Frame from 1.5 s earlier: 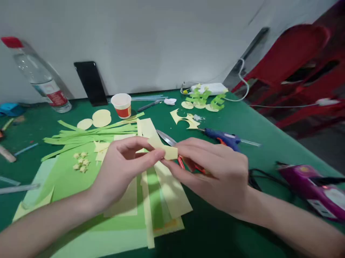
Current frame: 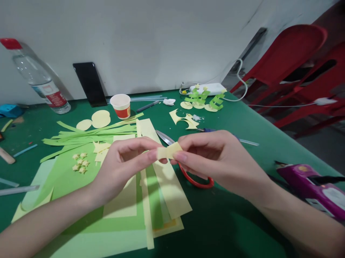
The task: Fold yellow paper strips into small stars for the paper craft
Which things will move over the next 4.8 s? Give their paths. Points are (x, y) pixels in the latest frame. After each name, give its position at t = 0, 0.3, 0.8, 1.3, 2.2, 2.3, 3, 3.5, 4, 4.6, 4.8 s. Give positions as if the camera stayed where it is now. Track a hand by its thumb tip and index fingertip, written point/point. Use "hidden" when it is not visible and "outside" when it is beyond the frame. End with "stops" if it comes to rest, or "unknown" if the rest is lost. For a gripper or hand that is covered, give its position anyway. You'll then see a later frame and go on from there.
yellow folded paper star: (169, 151) (171, 156) (166, 162) (169, 167) (152, 163) (151, 163) (147, 157) stops
red and yellow handled scissors: (182, 159) (182, 159) (182, 159) (182, 159) (190, 154) (193, 154) (175, 166) (176, 167) stops
left hand: (160, 153)/(171, 156) (165, 159)/(167, 165) (163, 161)/(158, 172) (162, 164)/(159, 186) (149, 162)/(155, 174) (150, 163)/(156, 175) (142, 161)/(147, 170) (143, 161)/(149, 165) (144, 161)/(147, 168) (144, 160)/(149, 168) (144, 161)/(150, 166)
right hand: (171, 156)/(175, 169) (172, 159)/(178, 176) (170, 161)/(183, 183) (169, 164)/(186, 189) (202, 161)/(194, 155) (202, 158)/(195, 157) (189, 172)/(172, 149) (195, 176)/(176, 153) (197, 177)/(177, 152) (193, 174)/(179, 153) (192, 173)/(178, 152)

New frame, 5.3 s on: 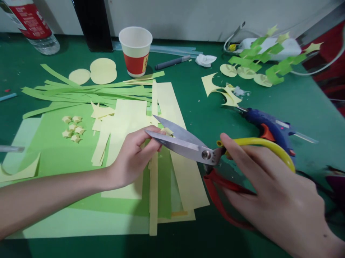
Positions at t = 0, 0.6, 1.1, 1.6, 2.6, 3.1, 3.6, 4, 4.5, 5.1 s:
yellow folded paper star: (167, 133) (167, 132) (168, 135) (184, 163) hidden hidden hidden hidden hidden hidden
red and yellow handled scissors: (206, 155) (207, 153) (213, 150) (201, 129) hidden hidden hidden hidden hidden hidden
left hand: (160, 138)/(167, 148) (163, 137)/(170, 150) (166, 136)/(171, 151) (179, 162)/(173, 184) unknown
right hand: (225, 165)/(219, 131) (223, 165)/(219, 131) (231, 162)/(225, 138) (216, 142)/(219, 124) unknown

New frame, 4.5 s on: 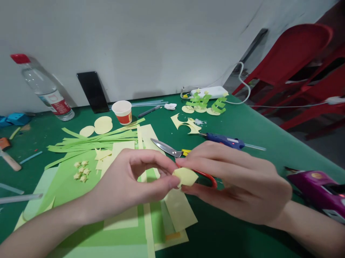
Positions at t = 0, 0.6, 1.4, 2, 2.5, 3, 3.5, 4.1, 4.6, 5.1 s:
yellow folded paper star: (185, 177) (187, 177) (188, 178) (183, 177) (186, 178) (184, 178) (181, 176) (183, 180) (183, 185) (183, 181)
left hand: (181, 179)/(183, 183) (175, 182)/(181, 185) (188, 185)/(174, 194) (181, 177)/(167, 197) (179, 173)/(168, 189) (173, 170)/(171, 188) (172, 170)/(167, 183) (179, 175)/(171, 190) (179, 178)/(169, 193) (181, 180)/(171, 199)
right hand: (186, 181)/(178, 172) (185, 178)/(177, 171) (189, 181)/(176, 169) (185, 185)/(173, 166) (184, 182)/(172, 168) (181, 181)/(180, 170) (180, 180)/(176, 166) (176, 179)/(179, 174) (184, 186)/(177, 178) (181, 183)/(176, 175)

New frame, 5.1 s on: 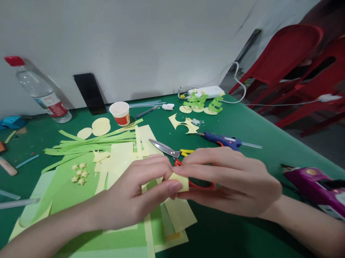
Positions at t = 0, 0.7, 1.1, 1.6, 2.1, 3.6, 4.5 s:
yellow folded paper star: (181, 182) (184, 180) (184, 183) (186, 189) (185, 195) (181, 179) (174, 178)
left hand: (179, 181)/(169, 201) (177, 181)/(167, 177) (172, 176)/(166, 181) (168, 184)/(166, 193) (166, 201)/(173, 206) (169, 179)/(167, 175) (160, 181)/(159, 186)
right hand: (179, 185)/(174, 177) (186, 186)/(177, 174) (183, 189)/(172, 180) (182, 193)/(171, 186) (187, 202)/(172, 185) (190, 178)/(170, 176) (184, 181)/(173, 173)

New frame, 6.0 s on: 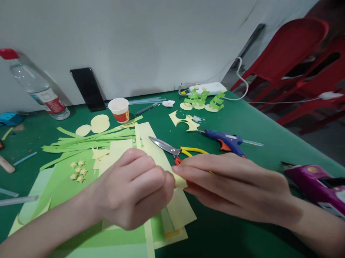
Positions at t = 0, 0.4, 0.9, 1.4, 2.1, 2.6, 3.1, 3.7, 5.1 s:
yellow folded paper star: (180, 181) (172, 169) (180, 174) (180, 175) (176, 177) (177, 179) (178, 186) (187, 174) (180, 177)
left hand: (167, 178)/(164, 191) (163, 174)/(158, 185) (174, 179)/(165, 176) (167, 173)/(169, 172) (169, 185)/(160, 193) (173, 182)/(162, 180) (173, 186)/(168, 192) (168, 185)/(174, 181) (182, 185)/(179, 199)
right hand: (189, 176)/(175, 180) (186, 172)/(174, 167) (192, 171)/(175, 169) (193, 176)/(181, 183) (186, 192)/(178, 181) (190, 181)/(182, 181) (184, 199)/(175, 187) (198, 176)/(192, 187) (188, 174)/(188, 186)

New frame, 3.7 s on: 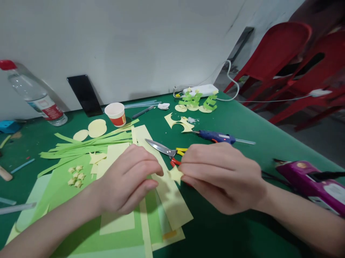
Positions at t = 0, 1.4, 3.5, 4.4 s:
yellow folded paper star: (176, 174) (168, 181) hidden hidden
long yellow paper strip: (143, 206) (143, 206) (141, 196) (157, 178)
left hand: (157, 185)/(165, 181) (172, 185)/(171, 199) (138, 142)/(138, 134) (149, 140)/(151, 127)
right hand: (186, 176)/(180, 186) (177, 175)/(179, 186) (163, 242)/(162, 242) (147, 144)/(147, 146)

